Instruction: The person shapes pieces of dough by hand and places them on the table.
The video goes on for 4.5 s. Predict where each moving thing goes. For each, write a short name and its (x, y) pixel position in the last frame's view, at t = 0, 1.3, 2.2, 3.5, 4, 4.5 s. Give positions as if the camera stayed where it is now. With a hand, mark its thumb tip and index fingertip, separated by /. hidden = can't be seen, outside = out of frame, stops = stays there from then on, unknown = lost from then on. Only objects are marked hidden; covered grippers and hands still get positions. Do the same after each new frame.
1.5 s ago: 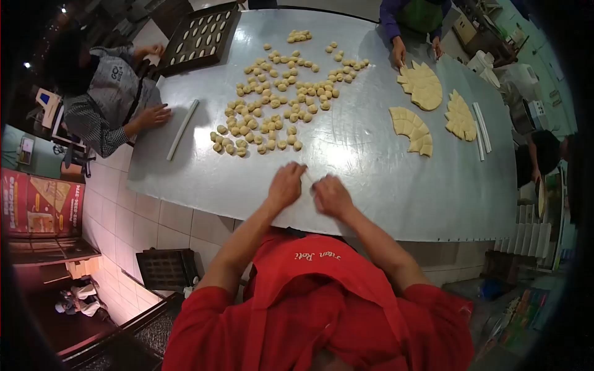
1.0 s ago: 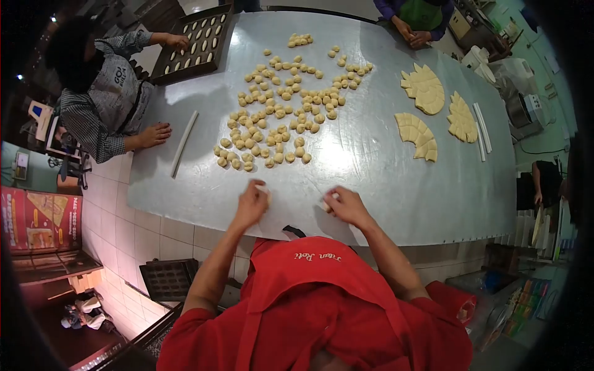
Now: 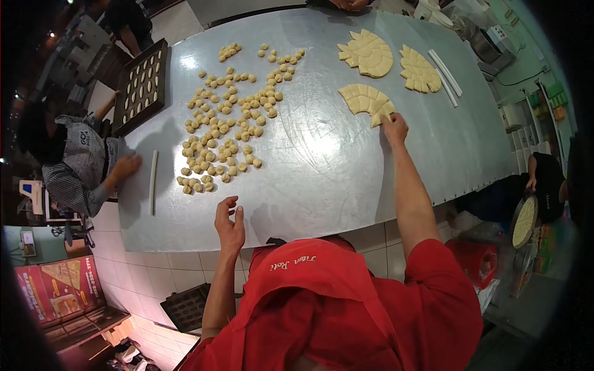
pale dough piece: (387, 118) hidden (274, 172) hidden hidden hidden
pale dough piece: hidden hidden hidden (333, 192) (324, 195) (313, 217)
left hand: (238, 208)/(236, 198) (228, 227)/(225, 222) (211, 202)/(211, 197) (277, 209)/(278, 200) (323, 186)/(323, 191) (252, 202)/(250, 209)
right hand: (383, 115)/(392, 116) (330, 192)/(330, 186) (266, 180)/(273, 171) (333, 177)/(335, 178) (323, 198)/(323, 191) (314, 228)/(312, 229)

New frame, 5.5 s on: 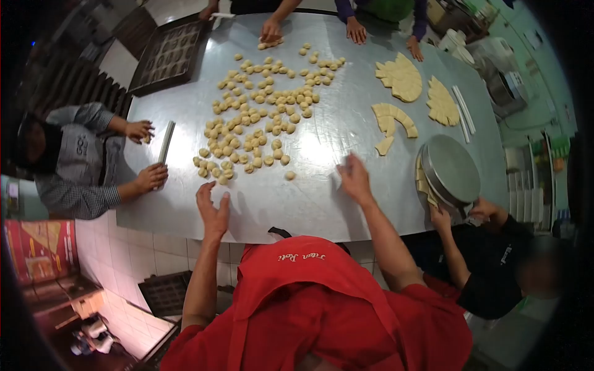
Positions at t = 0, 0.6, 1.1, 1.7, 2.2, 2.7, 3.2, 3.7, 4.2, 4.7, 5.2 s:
pale dough piece: (382, 147) (318, 190) (332, 194) (344, 203) (351, 210) hidden hidden hidden hidden hidden hidden
pale dough piece: hidden hidden hidden hidden hidden (384, 129) (383, 121) (356, 195) (387, 218) (388, 240) (357, 195)
left hand: (224, 196)/(213, 183) (306, 188)/(308, 181) (329, 182)/(325, 189) (304, 211)/(309, 200) (272, 225)/(274, 220) (216, 201)/(209, 187) (227, 204)/(223, 191) (312, 200)/(313, 193) (359, 192)/(355, 198) (320, 202)/(311, 210) (311, 192)/(311, 184)
right hand: (338, 168)/(350, 153) (315, 192)/(315, 178) (338, 197)/(332, 193) (334, 226)/(335, 223) (347, 206)/(348, 202) (309, 150)/(318, 133) (382, 118)/(389, 122) (346, 190)/(345, 185) (361, 206)/(358, 196) (372, 228)/(363, 224) (347, 193)/(347, 188)

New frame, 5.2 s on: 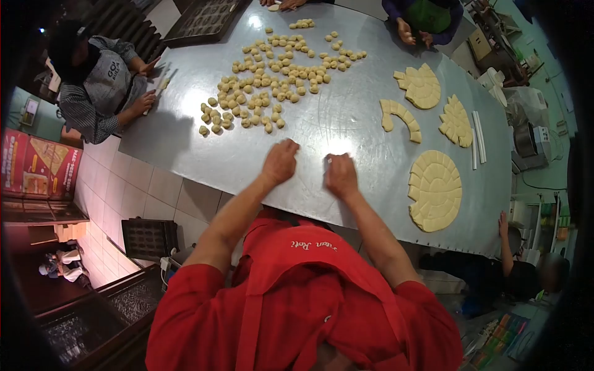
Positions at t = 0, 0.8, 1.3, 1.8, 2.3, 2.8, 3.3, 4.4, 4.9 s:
pale dough piece: (387, 123) (387, 121) (296, 154) (312, 181) (329, 190) (343, 198) hidden hidden hidden
pale dough piece: hidden hidden (386, 106) (386, 106) (386, 106) (386, 106) (386, 106) (313, 161) (370, 196)
left hand: (294, 158)/(297, 150) (225, 145)/(221, 132) (290, 151)/(293, 150) (312, 155)/(305, 168) (297, 180)/(299, 171) (257, 189)/(257, 185) (215, 144)/(212, 131) (310, 143)/(305, 156) (249, 175)/(245, 167)
right hand: (330, 170)/(331, 164) (377, 118)/(391, 125) (294, 155)/(297, 151) (311, 178)/(307, 178) (325, 205)/(325, 199) (344, 193)/(347, 190) (347, 132)/(362, 127) (310, 158)/(308, 157) (357, 193)/(361, 188)

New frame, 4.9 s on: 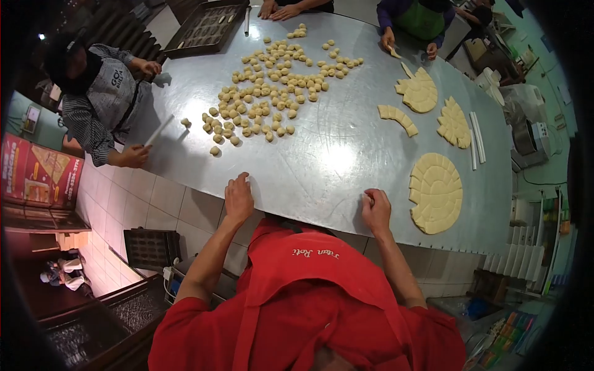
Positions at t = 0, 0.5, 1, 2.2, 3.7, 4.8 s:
pale dough piece: (371, 201) (339, 179) (301, 154) hidden hidden hidden
pale dough piece: (384, 111) (384, 111) (384, 111) (317, 172) (347, 203) hidden
pale dough piece: hidden hidden hidden (405, 120) (405, 120) (320, 169)
left hand: (251, 183)/(248, 175) (256, 166)/(256, 160) (256, 142)/(253, 141) (315, 166)/(315, 165) (258, 192)/(258, 185) (307, 161)/(310, 157)
right hand: (358, 198)/(362, 193) (349, 182)/(349, 181) (293, 141)/(299, 139) (316, 172)/(315, 163) (345, 199)/(348, 193) (323, 172)/(324, 160)

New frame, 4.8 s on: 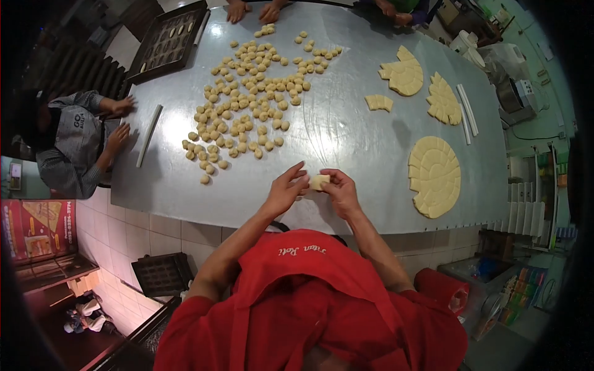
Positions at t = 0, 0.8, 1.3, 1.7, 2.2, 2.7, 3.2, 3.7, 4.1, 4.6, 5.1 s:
pale dough piece: (318, 182) (344, 206) (333, 199) (325, 193) hidden hidden hidden hidden hidden hidden hidden
small dough ball: hidden hidden hidden (257, 199) (205, 180) stops
pale dough piece: (388, 104) (388, 104) (388, 104) (388, 104) (386, 100) (314, 184) (322, 193) (342, 196) (355, 197) (295, 118) (295, 118)
small dough ball: hidden hidden hidden hidden hidden hidden hidden hidden (253, 202) (228, 162) hidden
pale dough piece: hidden hidden hidden hidden hidden (380, 102) (380, 102) (380, 102) (380, 102) (380, 102) (300, 155)
pale dough piece: (370, 102) (370, 102) (370, 102) (370, 102) (370, 102) (370, 102) (370, 102) (370, 102) (370, 102) (370, 102) (297, 165)
left hand: (304, 176)/(306, 170) (270, 187)/(266, 192) (267, 177)/(271, 169) (261, 205)/(256, 193) (225, 190)/(220, 177) (301, 180)/(303, 176) (318, 175)/(311, 184) (294, 208)/(295, 197) (254, 201)/(253, 197) (236, 182)/(229, 165) (282, 170)/(278, 158)
right hand: (322, 183)/(321, 170) (346, 201)/(344, 199) (339, 180)/(337, 175) (325, 189)/(326, 185) (379, 96)/(394, 99) (315, 186)/(314, 177) (321, 193)/(315, 191) (334, 220)/(331, 214) (353, 194)/(353, 192) (355, 118)/(371, 113) (300, 154)/(304, 145)

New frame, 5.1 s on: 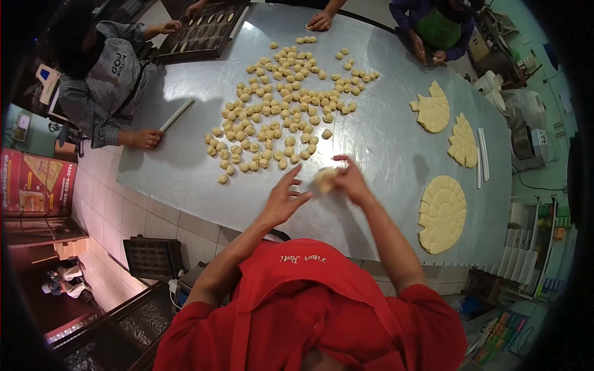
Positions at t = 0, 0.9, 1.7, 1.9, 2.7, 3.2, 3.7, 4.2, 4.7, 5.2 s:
pale dough piece: (328, 177) (328, 223) (353, 226) (358, 226) hidden hidden hidden hidden hidden hidden
pale dough piece: (320, 185) (348, 169) (348, 169) (348, 169) (336, 190) (327, 204) (347, 221) (315, 216) (287, 210) (262, 205)
left hand: (307, 188)/(305, 175) (321, 199)/(318, 207) (298, 196)/(304, 189) (277, 214)/(279, 205) (238, 201)/(233, 189) (292, 196)/(288, 182) (341, 201)/(335, 207) (271, 214)/(265, 207) (279, 204)/(282, 196) (224, 180)/(217, 170)
right hand: (327, 174)/(331, 166) (329, 215)/(323, 208) (352, 206)/(350, 204) (356, 222)/(356, 217) (312, 125)/(321, 103) (324, 206)/(327, 197) (340, 220)/(339, 211) (368, 226)/(371, 225) (361, 214)/(363, 209) (264, 207)/(261, 199)

